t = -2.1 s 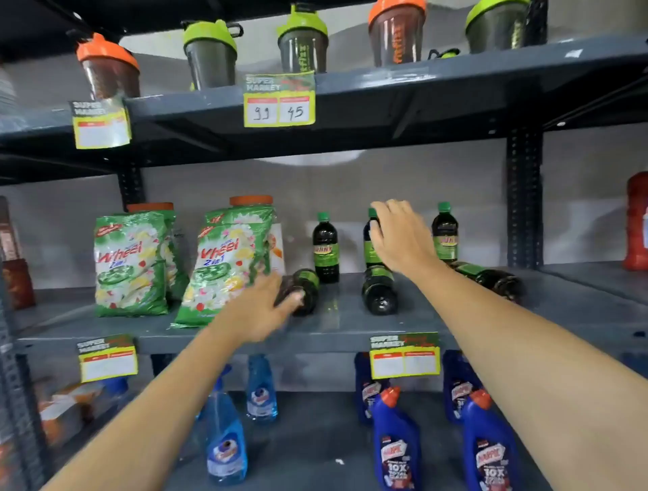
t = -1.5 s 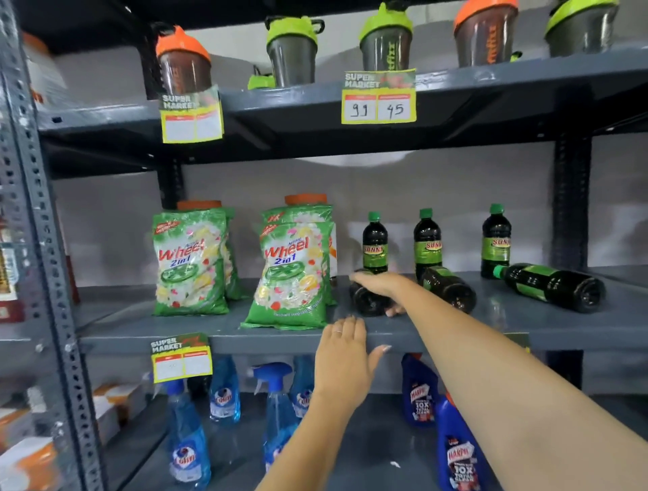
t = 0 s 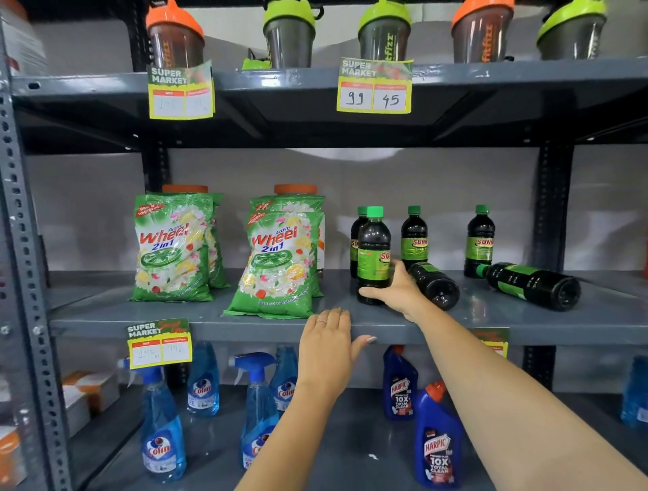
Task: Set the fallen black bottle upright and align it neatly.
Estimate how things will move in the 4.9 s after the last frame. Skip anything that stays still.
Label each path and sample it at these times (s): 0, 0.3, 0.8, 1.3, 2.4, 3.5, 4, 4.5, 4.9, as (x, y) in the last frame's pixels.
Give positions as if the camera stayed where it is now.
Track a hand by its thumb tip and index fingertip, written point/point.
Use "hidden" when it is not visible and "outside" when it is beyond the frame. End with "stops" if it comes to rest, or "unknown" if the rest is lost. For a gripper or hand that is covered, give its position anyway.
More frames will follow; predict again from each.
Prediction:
black Sunny bottle with green cap: (432, 283) (432, 283) (432, 283) (432, 283) (432, 283) (438, 256) stops
left hand: (370, 332)/(341, 322) (370, 333)/(341, 324) (370, 333)/(342, 323) (371, 332)/(341, 321) (451, 340)/(438, 311) stops
right hand: (360, 290)/(386, 264) (361, 290)/(384, 262) (355, 290)/(383, 264) (354, 292)/(375, 271) (445, 243)/(448, 245) (425, 277)/(446, 254) (433, 274)/(437, 250) (432, 278)/(442, 252) (428, 279)/(443, 259)

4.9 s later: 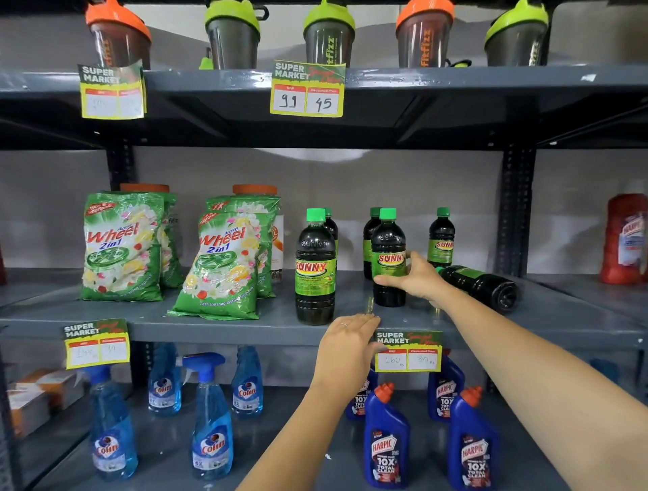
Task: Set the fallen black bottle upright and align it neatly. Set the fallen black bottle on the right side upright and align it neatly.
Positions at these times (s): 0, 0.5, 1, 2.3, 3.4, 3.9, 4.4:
black Sunny bottle with green cap: (480, 288) (480, 288) (480, 288) (478, 258) (475, 257) (475, 258) (482, 259)
left hand: (386, 343)/(378, 314) (384, 348)/(374, 318) (384, 342)/(367, 299) (444, 332)/(461, 318) (448, 334)/(464, 319) (448, 333)/(464, 319) (453, 331)/(464, 320)
right hand: (373, 281)/(394, 261) (374, 290)/(396, 266) (385, 277)/(407, 260) (464, 278)/(473, 266) (471, 293)/(479, 265) (465, 294)/(477, 265) (468, 297)/(473, 273)

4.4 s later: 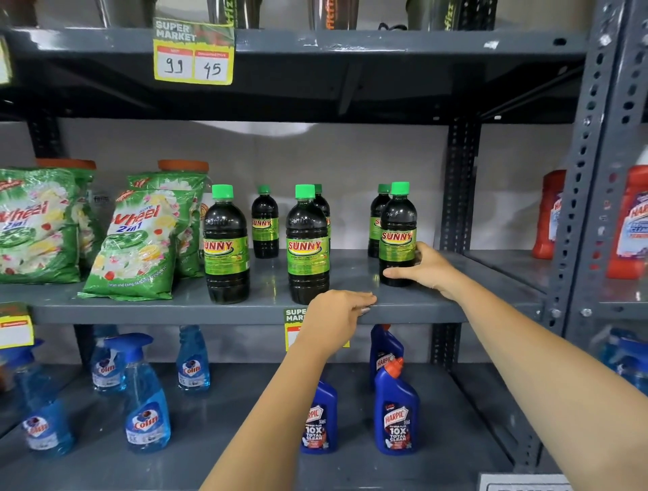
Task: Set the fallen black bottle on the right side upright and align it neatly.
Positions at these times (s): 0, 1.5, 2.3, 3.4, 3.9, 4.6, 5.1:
black Sunny bottle with green cap: (398, 236) (412, 243) stops
left hand: (362, 307)/(374, 296) (330, 287)/(308, 260) (331, 290)/(311, 256) (241, 292)/(215, 297) (245, 292)/(217, 304) (254, 295)/(228, 300) (322, 280)/(304, 266)
right hand: (383, 274)/(395, 250) (397, 286)/(420, 247) (403, 288)/(426, 243) (298, 295)/(316, 271) (303, 297)/(316, 271) (300, 294)/(337, 256) (391, 293)/(427, 252)

